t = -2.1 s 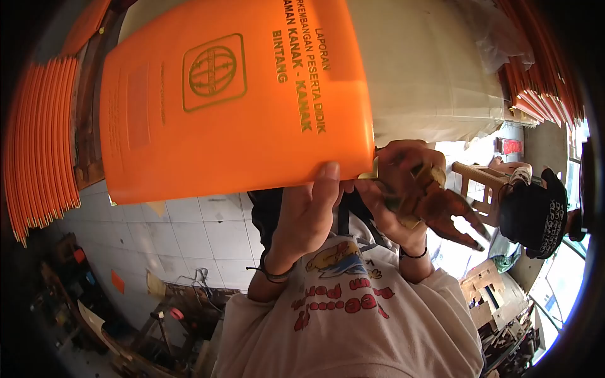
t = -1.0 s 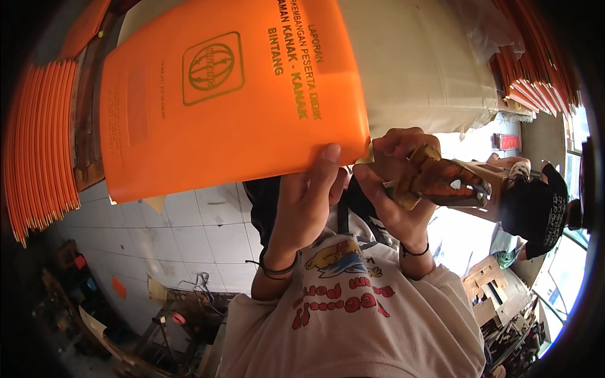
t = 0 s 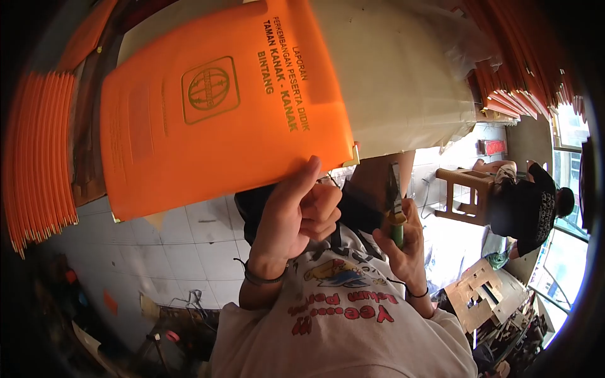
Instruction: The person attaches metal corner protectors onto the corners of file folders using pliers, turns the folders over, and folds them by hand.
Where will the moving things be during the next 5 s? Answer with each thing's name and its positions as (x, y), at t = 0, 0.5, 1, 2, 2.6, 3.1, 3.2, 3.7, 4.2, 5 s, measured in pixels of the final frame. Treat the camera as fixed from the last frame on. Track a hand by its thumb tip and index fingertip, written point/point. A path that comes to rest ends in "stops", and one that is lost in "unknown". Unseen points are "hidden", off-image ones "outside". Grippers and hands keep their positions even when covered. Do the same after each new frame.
orange folder with gold lettering: (232, 106) (234, 93) (239, 89) (247, 89) (252, 88) (252, 87) (255, 85) (257, 87) (244, 91) (251, 88)
green-handled pliers: (396, 206) (415, 211) (399, 220) (366, 227) (364, 229) (360, 226) (359, 227) (362, 229) (364, 234) (366, 226)
left hand: (304, 150)/(353, 173) (302, 136)/(366, 149) (316, 144)/(373, 145) (325, 147)/(369, 139) (324, 149)/(372, 155) (323, 149)/(372, 155) (324, 148)/(373, 154) (322, 146)/(367, 159) (322, 151)/(364, 162) (322, 148)/(373, 156)
right hand: (376, 233)/(385, 230) (390, 236)/(387, 247) (379, 260)/(381, 252) (350, 260)/(356, 261) (347, 260)/(350, 260) (349, 264)/(338, 242) (351, 268)/(339, 241) (356, 275)/(339, 240) (360, 272)/(353, 259) (367, 269)/(359, 255)

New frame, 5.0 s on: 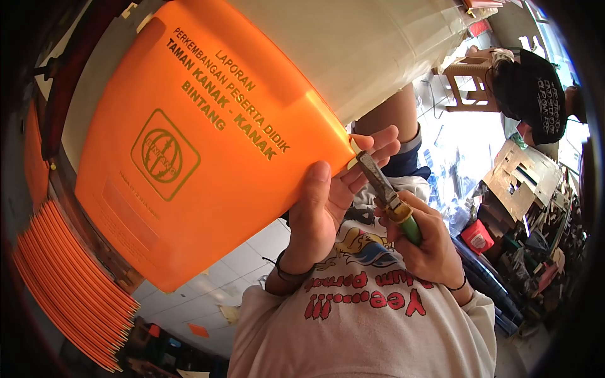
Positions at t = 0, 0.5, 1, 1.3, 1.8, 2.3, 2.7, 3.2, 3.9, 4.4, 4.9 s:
orange folder with gold lettering: (194, 140) (200, 138) (205, 133) (204, 133) (203, 135) (202, 137) (204, 136) (202, 134) (204, 134) (207, 133) (203, 135)
green-handled pliers: (389, 195) (387, 198) (385, 202) (384, 201) (384, 199) (387, 198) (391, 199) (387, 203) (376, 213) (384, 204) (382, 205)
left hand: (308, 160)/(371, 135) (311, 159)/(368, 137) (308, 159)/(368, 138) (315, 162)/(369, 135) (309, 156)/(366, 132) (322, 158)/(368, 132) (325, 157)/(366, 128) (322, 159)/(368, 134) (315, 156)/(372, 133) (319, 157)/(373, 130) (312, 158)/(368, 131)
right hand: (404, 238)/(392, 230) (400, 245)/(381, 231) (404, 249)/(374, 228) (401, 247)/(377, 228) (390, 234)/(387, 208) (381, 223)/(387, 210) (386, 224)/(393, 216) (396, 254)/(376, 223) (388, 253)/(374, 225) (393, 249)/(376, 229) (390, 249)/(371, 230)

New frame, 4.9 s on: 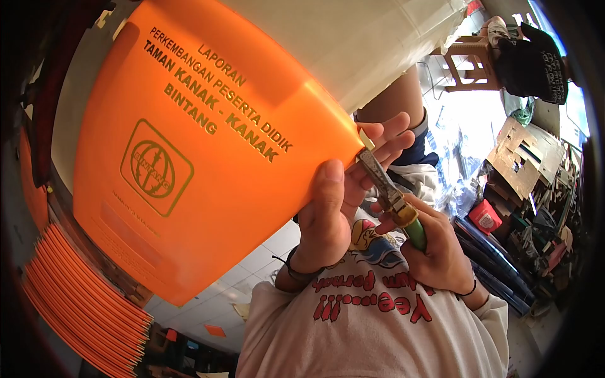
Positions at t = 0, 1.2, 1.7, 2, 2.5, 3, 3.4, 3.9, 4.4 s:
left hand: (317, 159)/(378, 124) (325, 158)/(382, 123) stops
right hand: (405, 246)/(385, 228) (402, 237)/(398, 206) (396, 235)/(383, 203) (403, 233)/(393, 211) (406, 255)/(385, 232) (408, 245)/(386, 222) (407, 242)/(386, 219) (396, 226)/(391, 209) (402, 230)/(408, 211)

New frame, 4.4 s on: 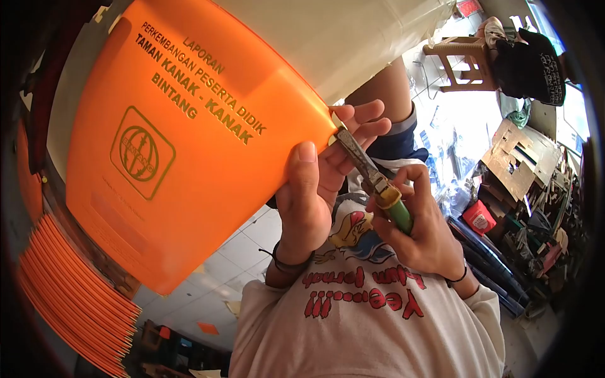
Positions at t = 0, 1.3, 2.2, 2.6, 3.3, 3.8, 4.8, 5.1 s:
orange folder with gold lettering: (176, 132) (163, 141) (163, 140) (164, 139) (168, 137) (166, 140) (165, 144) (153, 166)
green-handled pliers: (378, 182) (394, 204) (379, 183) (377, 182) (368, 187) (366, 186) (362, 178) (373, 184)
left hand: (295, 143)/(353, 103) (299, 146)/(345, 109) (294, 143)/(341, 99) (294, 141)/(338, 96) stops
right hand: (382, 220)/(388, 202) (386, 225)/(375, 217) (392, 233)/(389, 226) (390, 233)/(391, 225) (387, 243)/(357, 215) (383, 242)/(354, 208) (381, 223)/(376, 208) (402, 231)/(372, 219)

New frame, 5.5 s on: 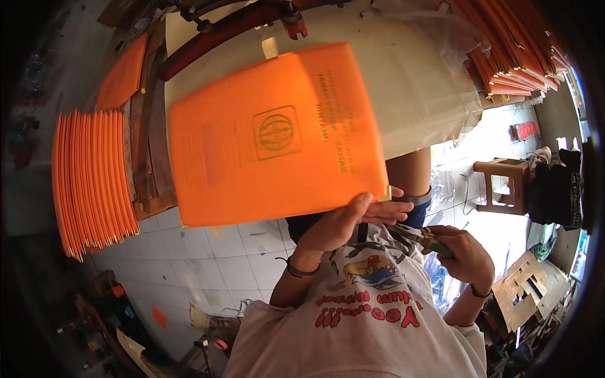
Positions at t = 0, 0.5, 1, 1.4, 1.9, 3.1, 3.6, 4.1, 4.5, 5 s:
orange folder with gold lettering: (279, 138) (308, 134) (312, 145) (306, 167) (339, 139) (320, 99) (323, 101) (322, 104) (327, 107) (329, 112)
green-handled pliers: (423, 240) (441, 228) (463, 203) (421, 125) (467, 145) (428, 139) (414, 212) (407, 221) (407, 225) (394, 226)
gold metal corner protector: (388, 196) (395, 190) (390, 226) (371, 264) (389, 255) hidden hidden (327, 200) (329, 202) (325, 199)
left hand: (366, 186)/(397, 190) (381, 181)/(401, 196) (374, 224)/(389, 227) (357, 262)/(364, 243) (378, 248)/(381, 256) (300, 196)/(318, 196) (332, 199)/(344, 183) (338, 200)/(342, 180) (331, 207)/(339, 187) (336, 198)/(340, 196)
right hand: (441, 257)/(427, 244) (455, 243)/(445, 237) (470, 223)/(465, 217) (403, 161)/(422, 166) (441, 161)/(453, 173) (414, 184)/(418, 173) (411, 254)/(405, 249) (407, 261)/(404, 254) (401, 264)/(393, 263) (402, 257)/(395, 257)

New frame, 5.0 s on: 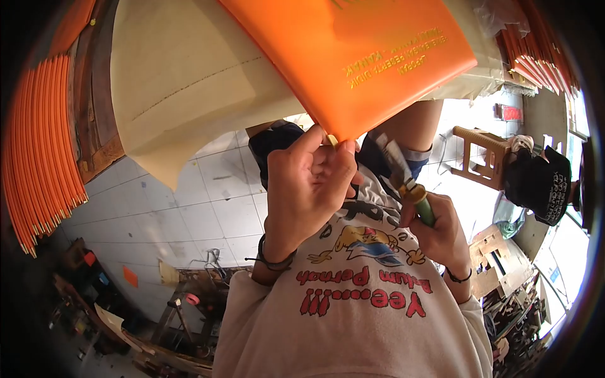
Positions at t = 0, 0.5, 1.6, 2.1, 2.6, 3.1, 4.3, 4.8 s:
green-handled pliers: (407, 184) (404, 192) (373, 198) stops
left hand: (353, 141)/(354, 140) (333, 148)/(341, 158) (333, 155)/(338, 146) (331, 157)/(333, 150) (332, 156)/(329, 153) (333, 154)/(330, 153) (331, 158)/(329, 153) (359, 169)/(340, 155)
right hand: (414, 224)/(407, 223) (409, 226)/(398, 213) (378, 234)/(370, 222) (381, 249)/(362, 232) (377, 250)/(355, 225) (382, 248)/(357, 224) (379, 248)/(357, 225) (369, 232)/(366, 205)

